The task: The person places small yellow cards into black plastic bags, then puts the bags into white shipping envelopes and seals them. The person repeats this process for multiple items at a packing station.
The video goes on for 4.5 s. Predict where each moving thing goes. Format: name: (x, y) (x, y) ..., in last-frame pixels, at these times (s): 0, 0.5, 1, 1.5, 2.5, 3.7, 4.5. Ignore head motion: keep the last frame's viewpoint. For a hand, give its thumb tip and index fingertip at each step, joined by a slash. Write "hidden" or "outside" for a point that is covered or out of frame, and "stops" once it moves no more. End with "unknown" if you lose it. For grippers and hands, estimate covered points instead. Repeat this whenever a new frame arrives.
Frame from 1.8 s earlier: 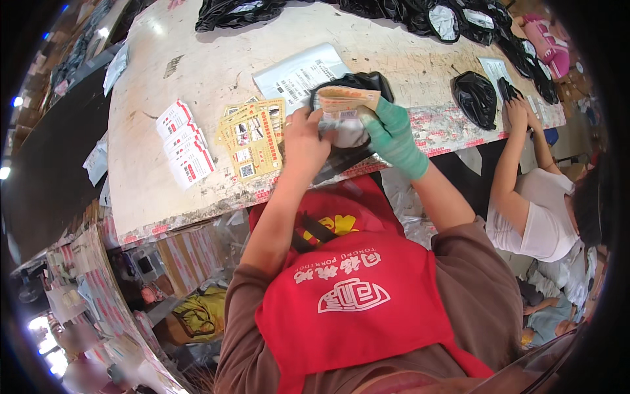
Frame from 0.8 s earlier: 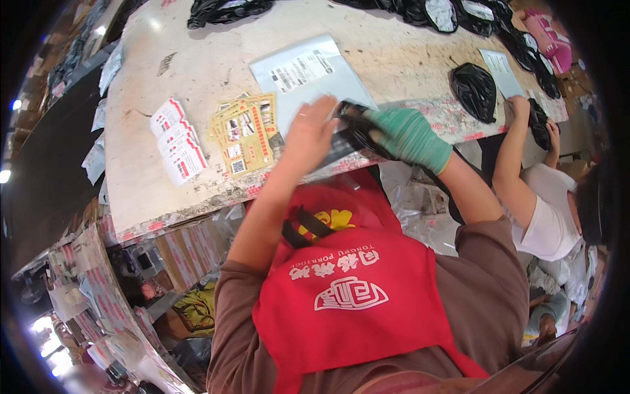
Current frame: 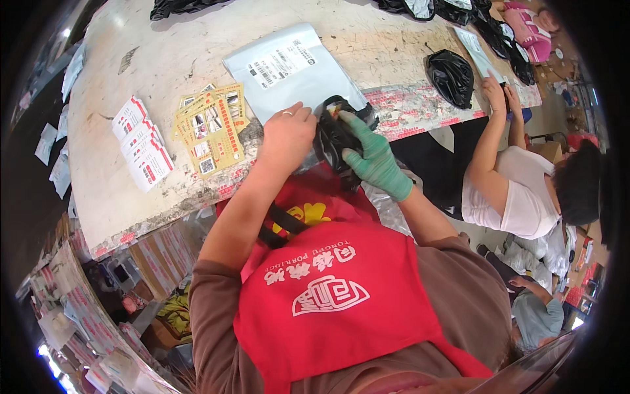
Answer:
black plastic bag: (340, 138) (320, 143) hidden hidden hidden hidden hidden
white shipping envelope: (292, 81) (292, 81) (286, 80) (291, 80) (299, 101) (290, 105) (286, 133)
left hand: (301, 127)/(307, 115) (283, 127)/(275, 119) (295, 149)/(289, 150) (290, 150)/(283, 152) (279, 180)/(282, 180) (253, 139)/(248, 126) (262, 143)/(264, 131)
right hand: (348, 153)/(338, 119) (311, 107)/(306, 95) (295, 107)/(297, 85) (271, 91)/(274, 74) (326, 162)/(329, 158) (337, 125)/(343, 121) (332, 139)/(320, 121)

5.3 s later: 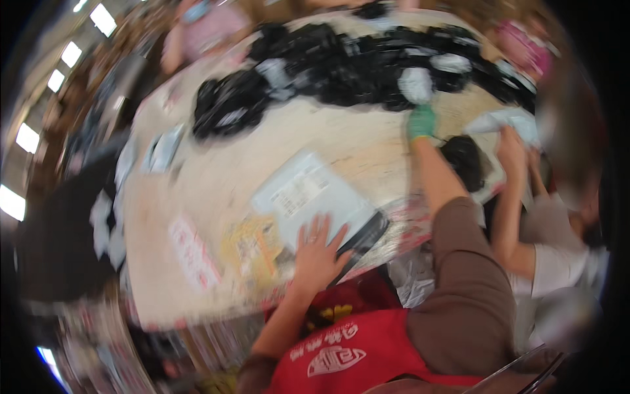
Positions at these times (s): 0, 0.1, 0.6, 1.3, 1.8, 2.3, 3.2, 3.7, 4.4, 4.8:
black plastic bag: (415, 87) (414, 93) (404, 140) (340, 230) (347, 224) (347, 224) (347, 224) (357, 222) (370, 225) (410, 238)
yellow card: hidden hidden (256, 252) (271, 269) (291, 267) (285, 276) (329, 273) (338, 236) hidden hidden
white and red card: hidden hidden (203, 274) (203, 274) (222, 288) hidden hidden hidden hidden hidden
left hand: (348, 253)/(345, 226) (354, 250)/(352, 225) (333, 241)/(329, 220) (265, 276)/(269, 266) (246, 309)/(228, 288) (244, 302)/(241, 294) (321, 281)/(307, 259) (313, 230)/(311, 225) (364, 255)/(366, 238) (341, 257)/(342, 230)
right hand: (415, 113)/(423, 106) (421, 114)/(424, 113) (398, 161)/(406, 157) (308, 271)/(290, 253) (311, 261)/(313, 260) (312, 275)/(312, 270) (326, 285)/(318, 264) (353, 241)/(333, 228) (377, 255)/(367, 230) (408, 244)/(411, 215)

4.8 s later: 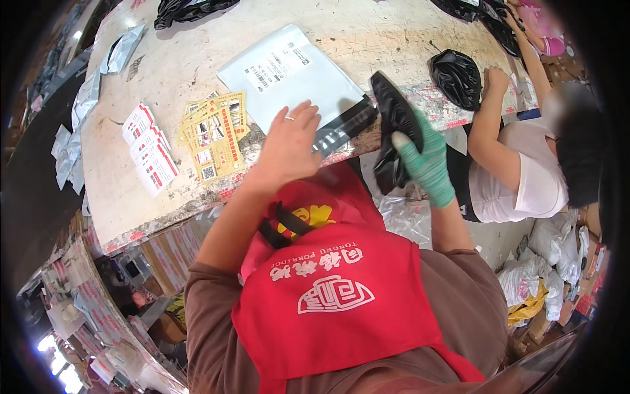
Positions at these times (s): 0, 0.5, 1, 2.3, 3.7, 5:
black plastic bag: (396, 130) (336, 158) (328, 141) hidden hidden hidden
white shipping envelope: (293, 91) (291, 75) (292, 76) (308, 99) (301, 119) (310, 127)
left hand: (314, 145)/(317, 113) (308, 118)/(314, 104) (296, 133)/(297, 146) (280, 161)/(288, 156) (278, 201)/(283, 202) (265, 146)/(275, 139)
right hand: (396, 133)/(401, 103) (312, 131)/(312, 121) (313, 109)/(320, 105) (308, 140)/(302, 122) (383, 179)/(385, 180) (344, 145)/(332, 125)

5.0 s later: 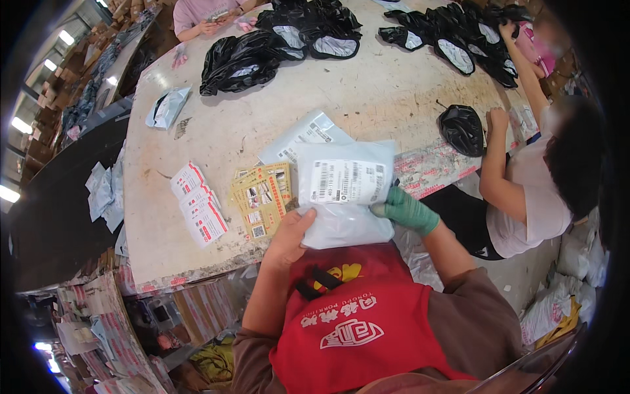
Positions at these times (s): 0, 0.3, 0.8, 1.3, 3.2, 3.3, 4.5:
white shipping envelope: (345, 192) (151, 137) hidden hidden hidden hidden hidden
yellow card: (262, 207) (262, 207) (262, 207) (262, 207) (265, 204) (265, 205) (280, 244)
white and red card: (208, 227) (208, 227) (208, 227) (208, 227) (208, 227) (208, 227) (232, 256)
left hand: (309, 209)/(316, 203) (220, 174)/(227, 159) (359, 157)/(347, 138) (357, 152)/(344, 140) (268, 208)/(264, 197) (266, 208)/(263, 198) (232, 268)/(230, 256)
right hand: (374, 206)/(363, 189) (395, 150)/(396, 128) (352, 71)/(354, 58) (303, 126)/(298, 110) (335, 186)/(330, 171) (335, 187)/(329, 172) (302, 229)/(302, 229)

